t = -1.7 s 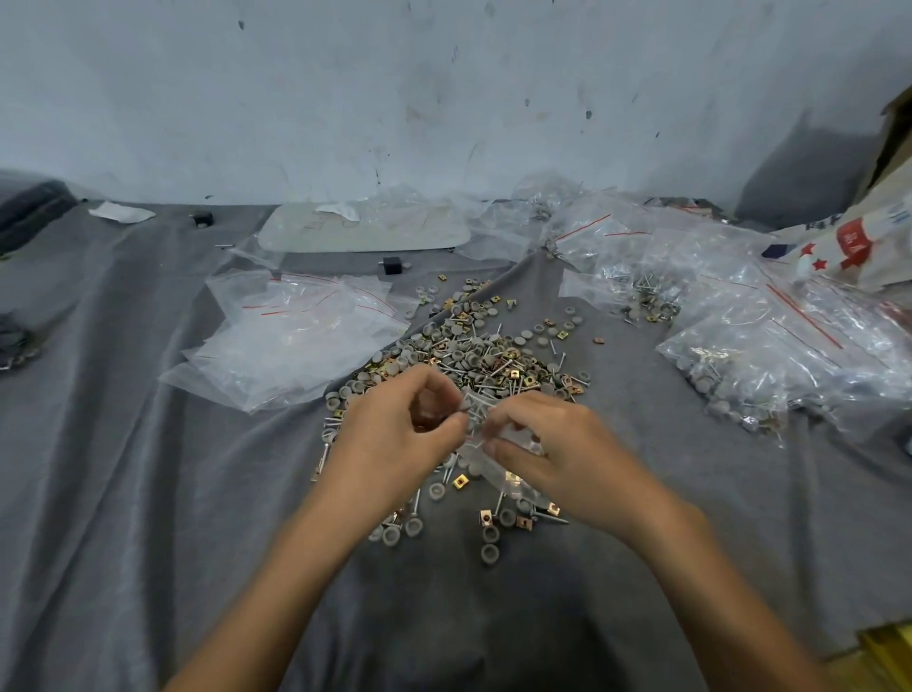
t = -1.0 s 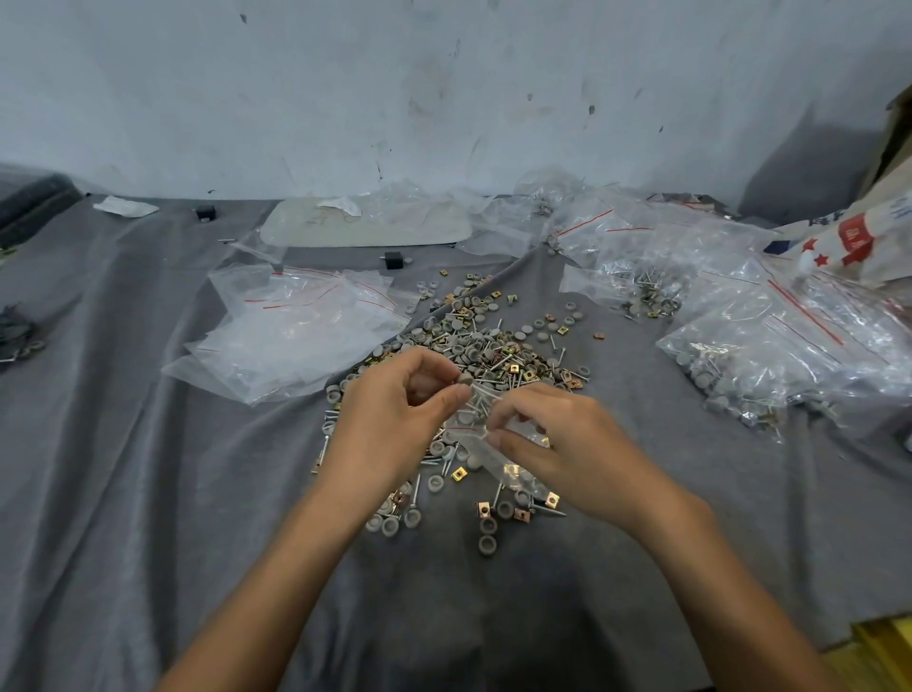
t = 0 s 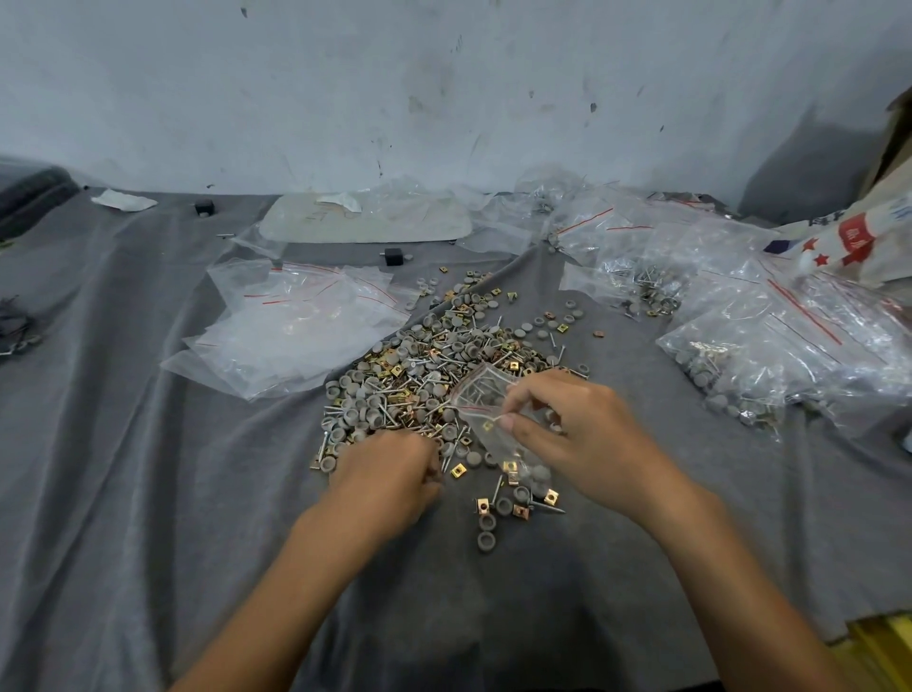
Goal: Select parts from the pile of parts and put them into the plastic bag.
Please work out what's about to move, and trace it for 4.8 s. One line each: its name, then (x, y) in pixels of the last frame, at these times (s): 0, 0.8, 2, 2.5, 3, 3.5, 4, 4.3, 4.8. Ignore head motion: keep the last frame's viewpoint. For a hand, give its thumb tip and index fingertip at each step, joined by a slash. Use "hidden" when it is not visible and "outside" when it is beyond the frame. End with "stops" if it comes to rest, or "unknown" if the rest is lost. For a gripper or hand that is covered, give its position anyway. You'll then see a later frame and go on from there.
left hand: (437, 472)/(429, 462) (444, 394)/(439, 404) (433, 448)/(418, 442) (420, 402)/(413, 422) (478, 394)/(473, 388) (444, 372)/(460, 364) (462, 446)/(425, 458) (452, 449)/(433, 447) (436, 460)/(425, 442)

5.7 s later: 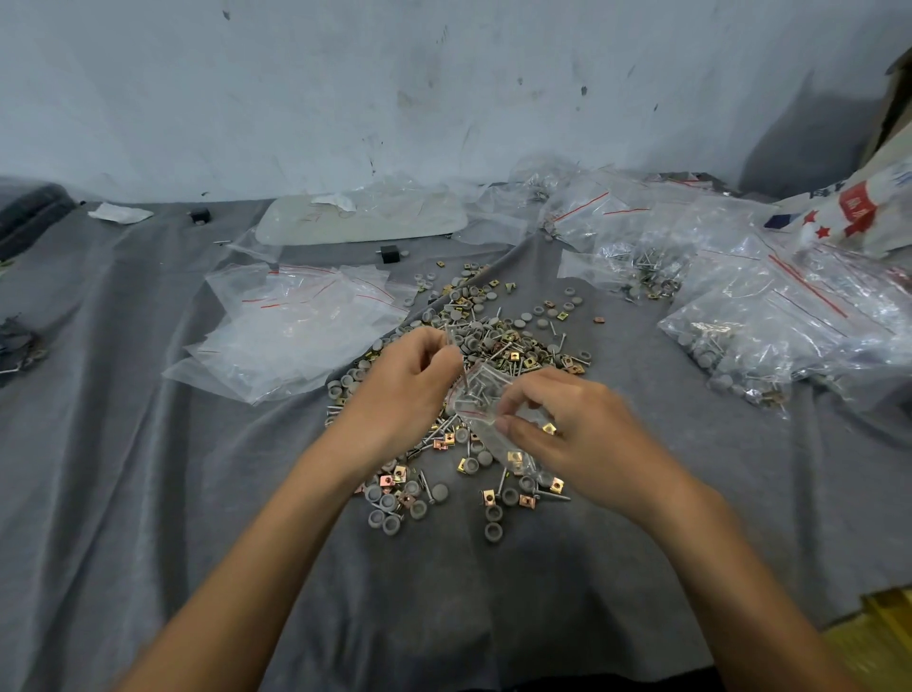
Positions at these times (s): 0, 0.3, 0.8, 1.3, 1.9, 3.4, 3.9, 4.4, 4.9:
small clear zip bag: (497, 425) (501, 425) (500, 425) (512, 411) (513, 412) (517, 392) (535, 402) (525, 410) (513, 416)
left hand: (455, 350)/(451, 369) (473, 360)/(469, 371) (479, 364)/(476, 365) (439, 391)/(442, 396) (451, 418)/(443, 425) (425, 358)/(435, 355) (442, 415)/(435, 413) (445, 424)/(436, 422) (439, 380)/(435, 393)
right hand: (497, 419)/(502, 418) (503, 418)/(503, 418) (504, 415)/(503, 417) (521, 404)/(524, 408) (524, 404)/(525, 408) (545, 369)/(548, 373) (555, 373)/(558, 372) (547, 384)/(549, 390) (529, 398)/(533, 404)

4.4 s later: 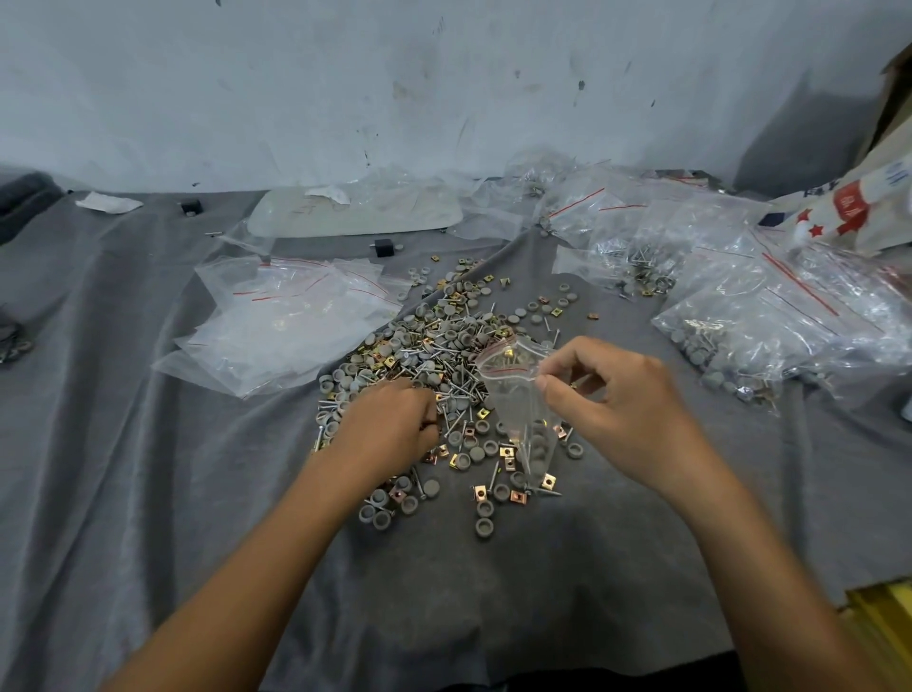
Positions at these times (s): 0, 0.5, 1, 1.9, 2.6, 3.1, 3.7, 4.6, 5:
small clear zip bag: (517, 405) (504, 411) (498, 422) (516, 407) (507, 411) (501, 415) (502, 421) stops
left hand: (437, 419)/(428, 417) (431, 375)/(427, 387) (476, 372)/(469, 371) (463, 462)/(445, 434) (444, 464)/(451, 455) (427, 403)/(424, 393) (482, 368)/(481, 349) (500, 353)/(492, 341) (490, 337)/(491, 331)
right hand: (539, 380)/(541, 386) (521, 393)/(525, 400) (504, 403)/(509, 405) (531, 383)/(536, 387) (520, 389)/(524, 396) (512, 395)/(515, 400) (505, 404)/(507, 405) stops

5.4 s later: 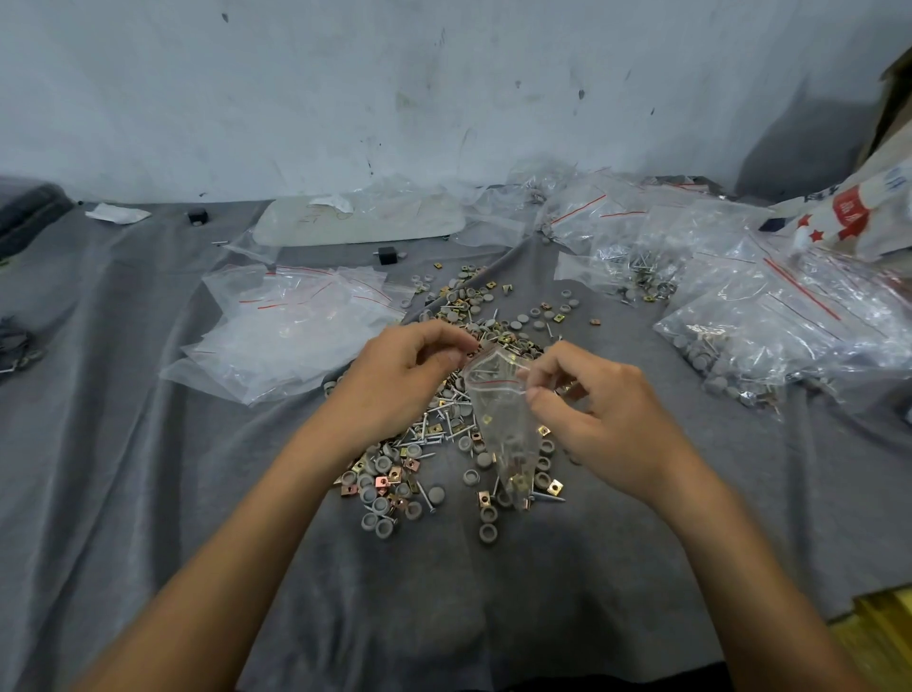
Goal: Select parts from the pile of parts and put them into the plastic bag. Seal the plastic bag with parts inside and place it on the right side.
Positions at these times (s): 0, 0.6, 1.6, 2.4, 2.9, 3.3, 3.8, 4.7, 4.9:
small clear zip bag: (506, 419) (514, 415) (513, 428) (471, 409) (480, 376) (482, 376) (501, 378) (784, 290) hidden
left hand: (456, 351)/(478, 346) (491, 492)/(491, 477) (467, 364)/(496, 350) (461, 349)/(463, 357) (436, 308)/(442, 315) (436, 311)/(441, 317) (454, 319)/(461, 325) (427, 341)/(438, 335) (375, 339)/(385, 332)
right hand: (529, 391)/(536, 399) (536, 392)/(540, 400) (537, 398)/(545, 408) (467, 361)/(473, 360) (517, 323)/(527, 330) (541, 331)/(546, 337) (572, 340)/(573, 346) (735, 308)/(767, 284) (637, 374)/(633, 356)

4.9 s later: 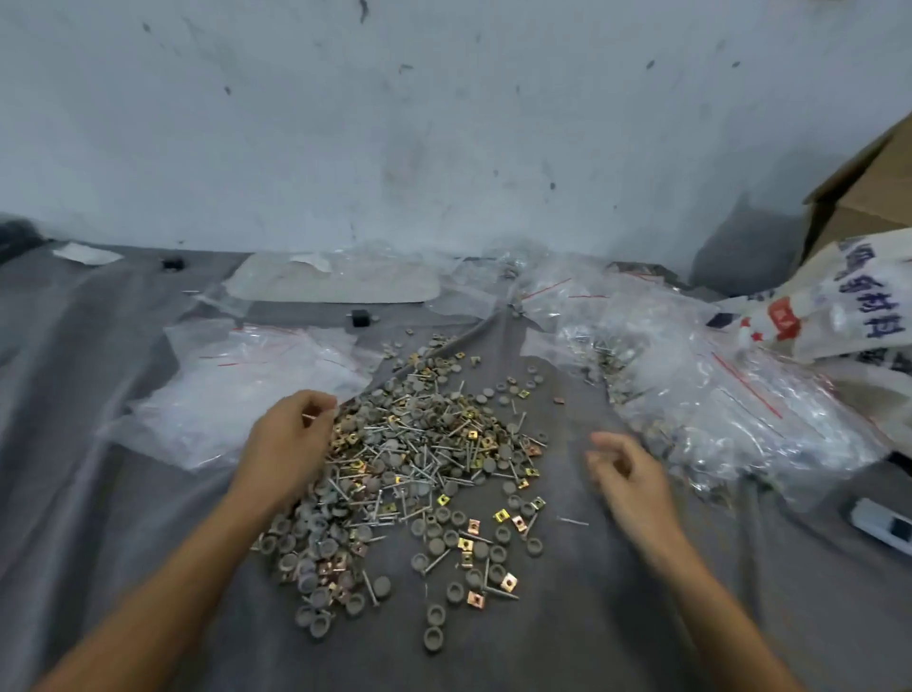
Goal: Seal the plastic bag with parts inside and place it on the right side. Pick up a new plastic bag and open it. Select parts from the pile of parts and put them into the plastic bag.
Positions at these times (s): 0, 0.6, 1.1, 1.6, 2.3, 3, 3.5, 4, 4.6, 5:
small clear zip bag: hidden (273, 366) (406, 457) (386, 471) (385, 495) (410, 466) (402, 460) (416, 625) (463, 564) (478, 556)
left hand: (330, 409)/(341, 402) (273, 386)/(272, 389) (377, 489)/(381, 473) (388, 451)/(407, 463) (396, 486)/(384, 480) (357, 445)/(324, 460) (326, 472)/(357, 406) (367, 570)/(426, 571) (412, 546)/(428, 539) (358, 500)/(320, 453)
right hand: (591, 458)/(587, 440) (536, 510)/(526, 502) (416, 464)/(424, 426) (375, 493)/(393, 446) (409, 491)/(415, 491) (467, 443)/(476, 402) (526, 427)/(523, 411) (405, 623)/(421, 569) (451, 562)/(449, 503) (466, 561)/(464, 518)

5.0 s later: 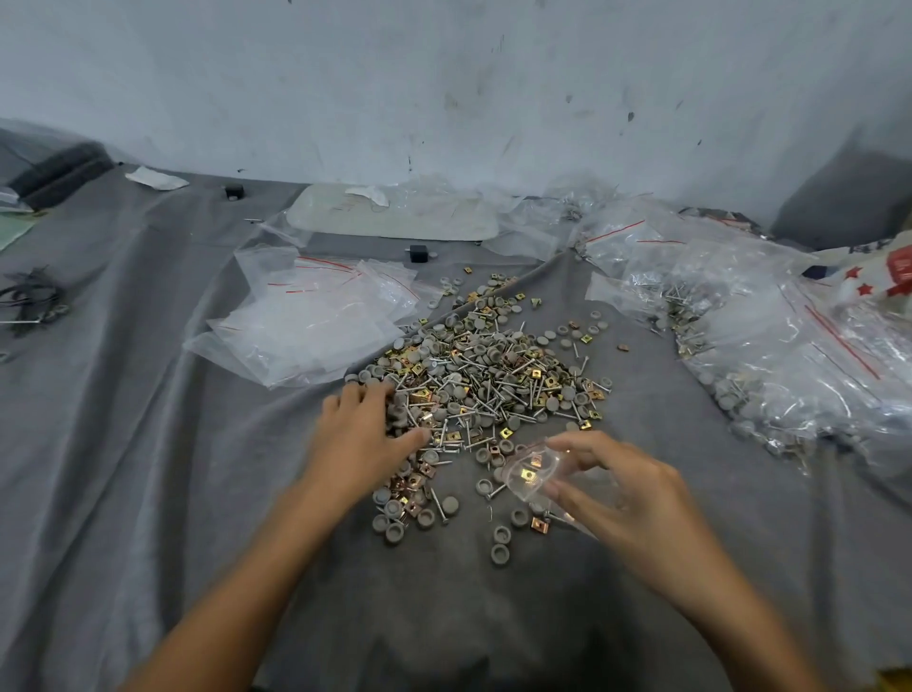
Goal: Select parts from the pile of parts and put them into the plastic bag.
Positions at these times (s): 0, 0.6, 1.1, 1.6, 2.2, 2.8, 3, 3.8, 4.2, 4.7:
small clear zip bag: (559, 485) (542, 450) (548, 451) (549, 454) (549, 456) (555, 453) (555, 454) (554, 450) (532, 463) (530, 457)
handful of gray plastic caps: hidden (399, 395) (470, 444) hidden hidden hidden hidden hidden hidden hidden
left hand: (430, 427)/(392, 380) (421, 393)/(417, 391) (512, 450)/(491, 452) (504, 452)/(511, 426) (502, 440)/(522, 408) (499, 527)/(489, 503) (474, 493)/(465, 479) (512, 437)/(521, 415) (517, 446)/(530, 425) (489, 403)/(493, 403)
right hand: (546, 489)/(545, 448) (516, 467)/(522, 431) (525, 469)/(531, 433) (524, 471)/(531, 435) (534, 465)/(542, 432) (544, 461)/(551, 428) (542, 461)/(551, 429) (538, 464)/(540, 448) (529, 472)/(526, 449) (525, 497)/(544, 404)

